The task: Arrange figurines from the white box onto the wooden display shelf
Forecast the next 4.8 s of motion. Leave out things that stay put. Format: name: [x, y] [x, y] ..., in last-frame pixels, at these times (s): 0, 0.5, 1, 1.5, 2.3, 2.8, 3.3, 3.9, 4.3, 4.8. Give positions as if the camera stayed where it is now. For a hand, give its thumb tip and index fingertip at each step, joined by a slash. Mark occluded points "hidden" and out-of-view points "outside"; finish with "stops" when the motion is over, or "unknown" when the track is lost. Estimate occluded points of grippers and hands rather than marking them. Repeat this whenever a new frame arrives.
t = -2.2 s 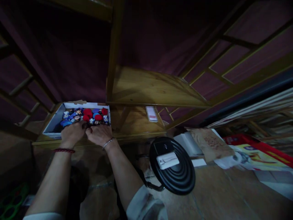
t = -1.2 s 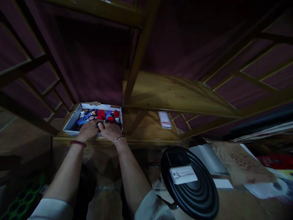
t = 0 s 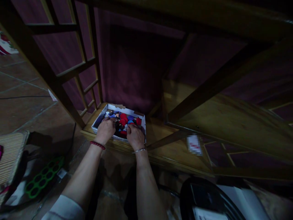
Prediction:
black-robed figurine: [119, 127] hidden hidden hidden hidden hidden [127, 131] [118, 130] [119, 131] [124, 131]
left hand: [113, 124]/[115, 120] [116, 122]/[117, 118] [129, 124]/[132, 119] [129, 125]/[132, 122] [132, 120]/[133, 118] [129, 123]/[130, 120] [116, 122]/[117, 116] [111, 123]/[114, 119] [113, 124]/[117, 117] [117, 123]/[121, 116]
right hand: [128, 129]/[127, 126] [126, 129]/[124, 129] [130, 130]/[127, 130] [132, 131]/[129, 127] [132, 133]/[129, 131] [134, 132]/[129, 129] [135, 128]/[132, 123] [124, 131]/[120, 127] [125, 131]/[120, 124] [129, 131]/[126, 129]

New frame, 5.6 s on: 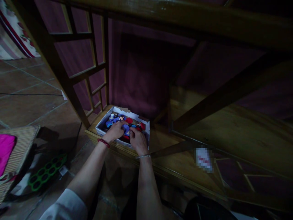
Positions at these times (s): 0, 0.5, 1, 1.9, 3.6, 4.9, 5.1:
blue-robed figurine with white headdress: [111, 118] [111, 118] [111, 118] [112, 117] [135, 129] [137, 131] [138, 129]
purple-robed figurine with light blue base: [125, 129] [128, 128] [120, 129] [118, 129] hidden hidden hidden
left hand: [124, 128]/[129, 124] [126, 129]/[132, 122] [116, 126]/[120, 123] [110, 127]/[114, 126] [130, 134]/[131, 132] [134, 132]/[137, 126] [133, 127]/[131, 125]
right hand: [132, 133]/[129, 128] [133, 133]/[130, 127] [128, 132]/[126, 126] [114, 117]/[110, 113] [132, 130]/[134, 124] [143, 128]/[144, 125] [143, 128]/[144, 125]

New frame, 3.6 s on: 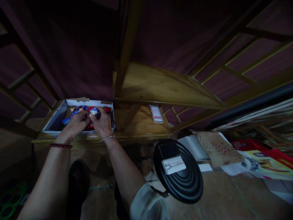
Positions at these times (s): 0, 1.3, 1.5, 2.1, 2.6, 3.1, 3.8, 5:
left hand: [91, 119]/[93, 117] [93, 115]/[95, 109] [91, 111]/[89, 110] [90, 107]/[91, 109] [91, 109]/[92, 105] [91, 112]/[93, 105] stops
right hand: [91, 114]/[92, 109] [101, 109]/[104, 106] [102, 108]/[104, 106] [99, 109]/[102, 107] [99, 109]/[102, 107] stops

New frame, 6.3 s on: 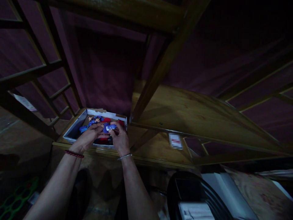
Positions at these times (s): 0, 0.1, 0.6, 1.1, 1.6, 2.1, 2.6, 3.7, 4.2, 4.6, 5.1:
left hand: [106, 126]/[109, 123] [106, 126]/[109, 123] [108, 125]/[112, 123] [108, 123]/[112, 124] [106, 120]/[112, 122] [105, 120]/[110, 123] [105, 120]/[111, 123] [108, 126]/[111, 123] stops

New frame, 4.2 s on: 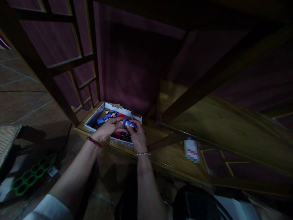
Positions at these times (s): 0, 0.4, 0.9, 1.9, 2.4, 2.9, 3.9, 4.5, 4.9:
right hand: [129, 125]/[129, 121] [128, 126]/[129, 121] [128, 126]/[128, 121] [128, 126]/[129, 121] [129, 125]/[129, 121] [129, 126]/[128, 121] [128, 129]/[122, 122] [125, 128]/[123, 122] [125, 127]/[126, 117]

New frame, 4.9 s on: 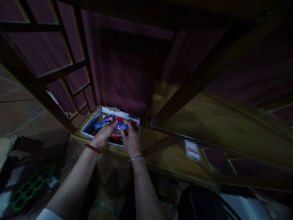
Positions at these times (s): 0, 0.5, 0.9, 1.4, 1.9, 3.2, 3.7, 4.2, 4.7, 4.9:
left hand: [119, 122]/[123, 124] [119, 122]/[123, 125] [120, 123]/[123, 124] [121, 123]/[124, 124] [122, 123]/[125, 125] [120, 123]/[124, 125] [120, 123]/[124, 125] [124, 131]/[127, 125] stops
right hand: [122, 130]/[122, 120] [123, 129]/[123, 122] [122, 130]/[122, 122] [120, 132]/[124, 119] [123, 130]/[124, 121] [123, 131]/[124, 123] [123, 129]/[123, 124] [127, 128]/[128, 122] stops

